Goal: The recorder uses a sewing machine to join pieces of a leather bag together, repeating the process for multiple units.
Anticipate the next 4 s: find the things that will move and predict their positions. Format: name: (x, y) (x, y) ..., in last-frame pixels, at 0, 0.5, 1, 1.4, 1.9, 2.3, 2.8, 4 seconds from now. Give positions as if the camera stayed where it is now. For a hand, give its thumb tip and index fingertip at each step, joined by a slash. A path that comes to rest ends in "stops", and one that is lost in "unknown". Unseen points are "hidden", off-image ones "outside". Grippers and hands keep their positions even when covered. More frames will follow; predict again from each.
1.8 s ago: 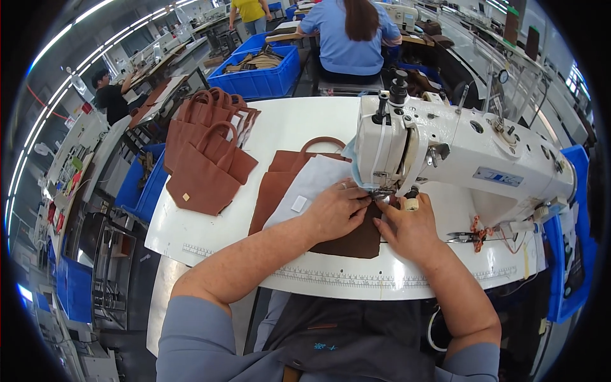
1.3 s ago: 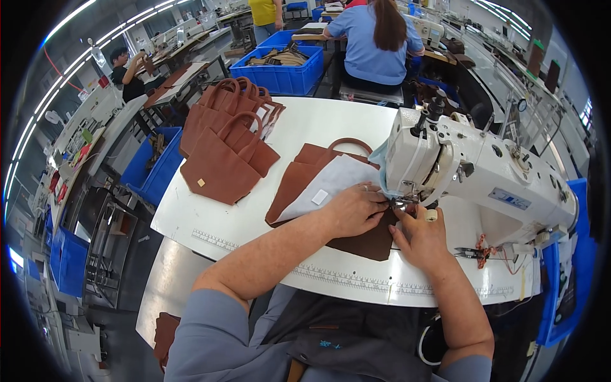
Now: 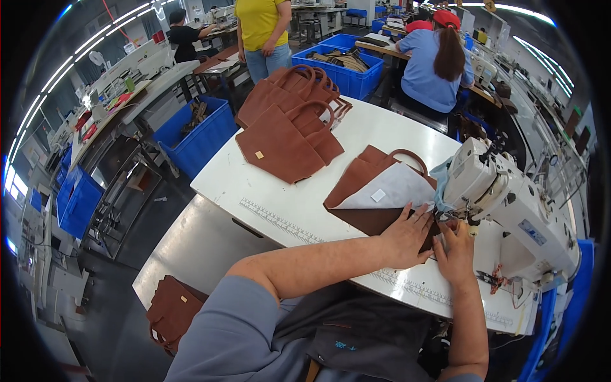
brown leather bag piece with white lining: (385, 196) (408, 178) (408, 177) (410, 177) (411, 174) (413, 169) (409, 170) (409, 175)
left hand: (426, 252)/(428, 216) (427, 209)/(426, 210) (427, 249)/(425, 216) (432, 246)/(429, 231) (431, 238)/(428, 214) (426, 228)/(426, 199) (428, 224)/(423, 221) (415, 226)/(411, 221)
right hand: (435, 243)/(440, 226) (436, 246)/(437, 231) (437, 244)/(442, 224) (443, 242)/(447, 224) (447, 236)/(446, 226) (442, 238)/(448, 224) (440, 237)/(447, 220) (431, 237)/(441, 224)

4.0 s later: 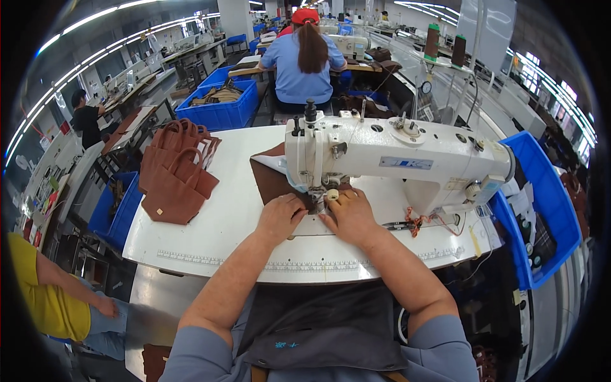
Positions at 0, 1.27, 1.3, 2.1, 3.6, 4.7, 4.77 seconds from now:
brown leather bag piece with white lining: (277, 175) (282, 174) (276, 174) (274, 174) (257, 163) (281, 246) (279, 249)
left hand: (304, 214)/(299, 211) (322, 212)/(322, 213) (312, 212)/(313, 212) (304, 213)/(305, 209) (287, 173)/(288, 164) (257, 191)/(255, 187) (253, 190)/(250, 185)
right hand: (323, 216)/(328, 201) (333, 219)/(328, 207) (327, 218)/(322, 206) (321, 221)/(319, 210) (327, 213)/(324, 204) (305, 235)/(299, 210) (303, 239)/(296, 212)

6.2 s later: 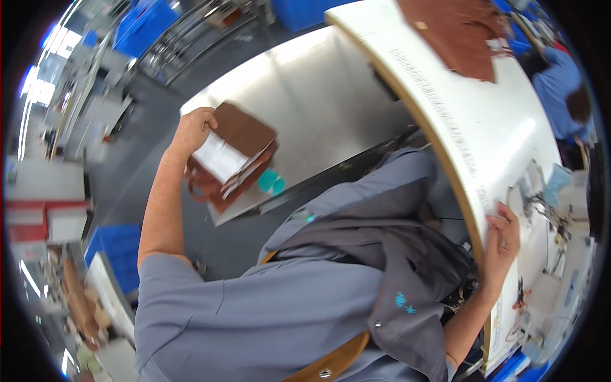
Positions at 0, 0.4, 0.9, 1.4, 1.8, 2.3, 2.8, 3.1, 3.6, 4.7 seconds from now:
brown leather bag piece with gold tag: (453, 40) (453, 40) (440, 43) (462, 194) (472, 213) (474, 230) (482, 250) (487, 258) (486, 262) (482, 267)
left hand: (201, 130)/(210, 128) (440, 35)/(443, 24) (483, 49)/(476, 31) (459, 273)/(462, 263) (455, 294)/(465, 283) (507, 216)/(511, 197) (501, 236)/(511, 231) (497, 246)/(508, 239) (492, 250)/(494, 243) (498, 256)/(501, 246)
right hand: (493, 226)/(489, 217) (485, 231)/(486, 221) (485, 227)/(486, 217) (517, 213)/(515, 204) (508, 212)/(512, 206) (509, 220)/(514, 216) (498, 253)/(516, 251) (494, 265)/(518, 262) (493, 277)/(515, 277) (506, 273)/(510, 276)

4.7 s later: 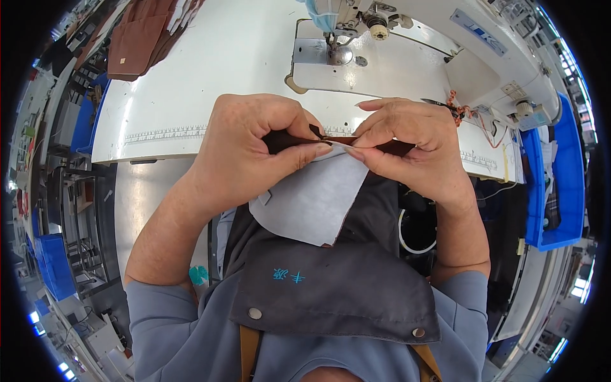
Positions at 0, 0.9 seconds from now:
brown leather bag piece with gold tag: (317, 183) (322, 146)
left hand: (318, 154)/(302, 147) (333, 77)/(327, 72)
right hand: (355, 150)/(364, 146) (358, 78)/(348, 68)

